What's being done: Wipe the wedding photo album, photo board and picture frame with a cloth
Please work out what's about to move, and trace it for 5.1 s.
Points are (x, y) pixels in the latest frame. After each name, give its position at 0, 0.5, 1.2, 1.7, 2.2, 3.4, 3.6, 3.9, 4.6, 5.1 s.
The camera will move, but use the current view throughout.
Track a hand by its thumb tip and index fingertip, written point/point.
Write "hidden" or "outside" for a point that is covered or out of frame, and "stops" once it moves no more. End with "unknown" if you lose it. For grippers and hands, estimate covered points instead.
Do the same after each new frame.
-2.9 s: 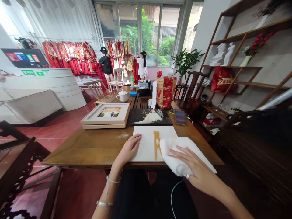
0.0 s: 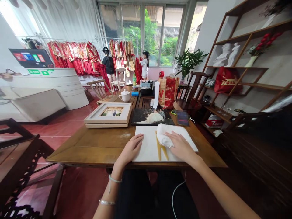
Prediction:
white folded cloth: (175, 137) (166, 153) (160, 141) (172, 149) (146, 128) (177, 136) (172, 129) (165, 152) (176, 133) (183, 147)
right hand: (173, 147)/(163, 135) (170, 172)/(149, 154) (152, 153)/(147, 139) (168, 160)/(157, 146) (142, 134)/(137, 132) (177, 146)/(165, 133) (167, 137)/(159, 127) (170, 170)/(150, 153) (176, 145)/(163, 132) (189, 159)/(170, 146)

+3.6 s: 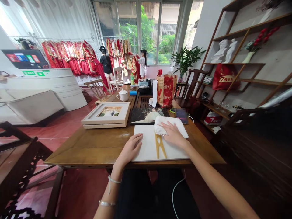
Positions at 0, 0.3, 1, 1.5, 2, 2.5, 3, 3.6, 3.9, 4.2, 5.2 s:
white folded cloth: (170, 127) (164, 151) (174, 132) (182, 145) (161, 137) (181, 136) (160, 134) (169, 143) (155, 162) (172, 159) (187, 152)
right hand: (166, 136)/(158, 125) (169, 169)/(148, 152) (175, 144)/(162, 131) (188, 157)/(169, 145) (159, 151)/(147, 137) (178, 146)/(170, 134) (156, 144)/(147, 133) (164, 155)/(156, 141) (151, 183)/(136, 161) (180, 175)/(160, 159) (199, 168)/(174, 150)

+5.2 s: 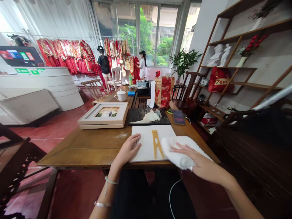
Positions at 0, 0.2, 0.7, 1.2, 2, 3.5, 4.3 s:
white folded cloth: (183, 152) (175, 135) (143, 127) (173, 129) (163, 162) (159, 147) (162, 132)
right hand: (194, 167)/(171, 150) (174, 141)/(166, 131) (140, 134)/(136, 132) (166, 133)/(164, 132) (165, 181)/(146, 165) (162, 165)/(143, 151) (159, 144)/(150, 132)

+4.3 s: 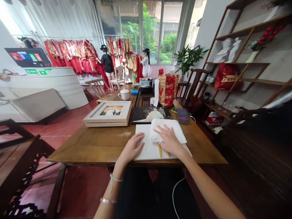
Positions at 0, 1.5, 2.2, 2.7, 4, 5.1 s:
white folded cloth: (167, 131) (189, 152) (194, 159) (175, 129) (168, 152) (172, 164)
right hand: (164, 143)/(154, 131) (193, 167)/(172, 148) (200, 177)/(175, 156) (168, 134)/(163, 126) (172, 171)/(150, 151) (187, 186)/(156, 164)

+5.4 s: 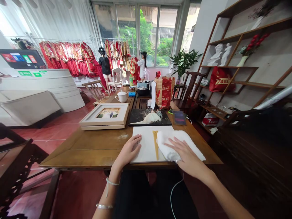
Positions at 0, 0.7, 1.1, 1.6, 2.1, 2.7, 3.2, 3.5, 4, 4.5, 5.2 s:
white folded cloth: (178, 146) (183, 158) (170, 131) (178, 156) (152, 129) (166, 129) (159, 160) (173, 139) (156, 142) (167, 131) (170, 153)
right hand: (183, 162)/(164, 144) (191, 180)/(165, 155) (164, 141)/(157, 129) (183, 175)/(160, 150) (144, 135)/(140, 127) (157, 132)/(155, 126) (159, 181)/(140, 161) (171, 148)/(161, 135) (155, 159)/(141, 145) (162, 141)/(154, 130) (182, 163)/(167, 150)

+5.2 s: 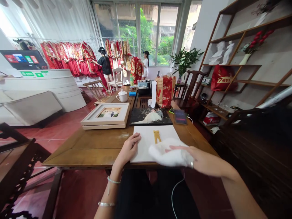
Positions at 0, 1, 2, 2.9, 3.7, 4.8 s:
white folded cloth: (171, 153) (164, 148) (182, 141) (179, 140) (175, 132) (166, 147)
right hand: (183, 162)/(167, 150) (175, 164)/(154, 149) (182, 154)/(165, 138) (180, 155)/(163, 138) (172, 143)/(161, 130) (169, 163)/(150, 146)

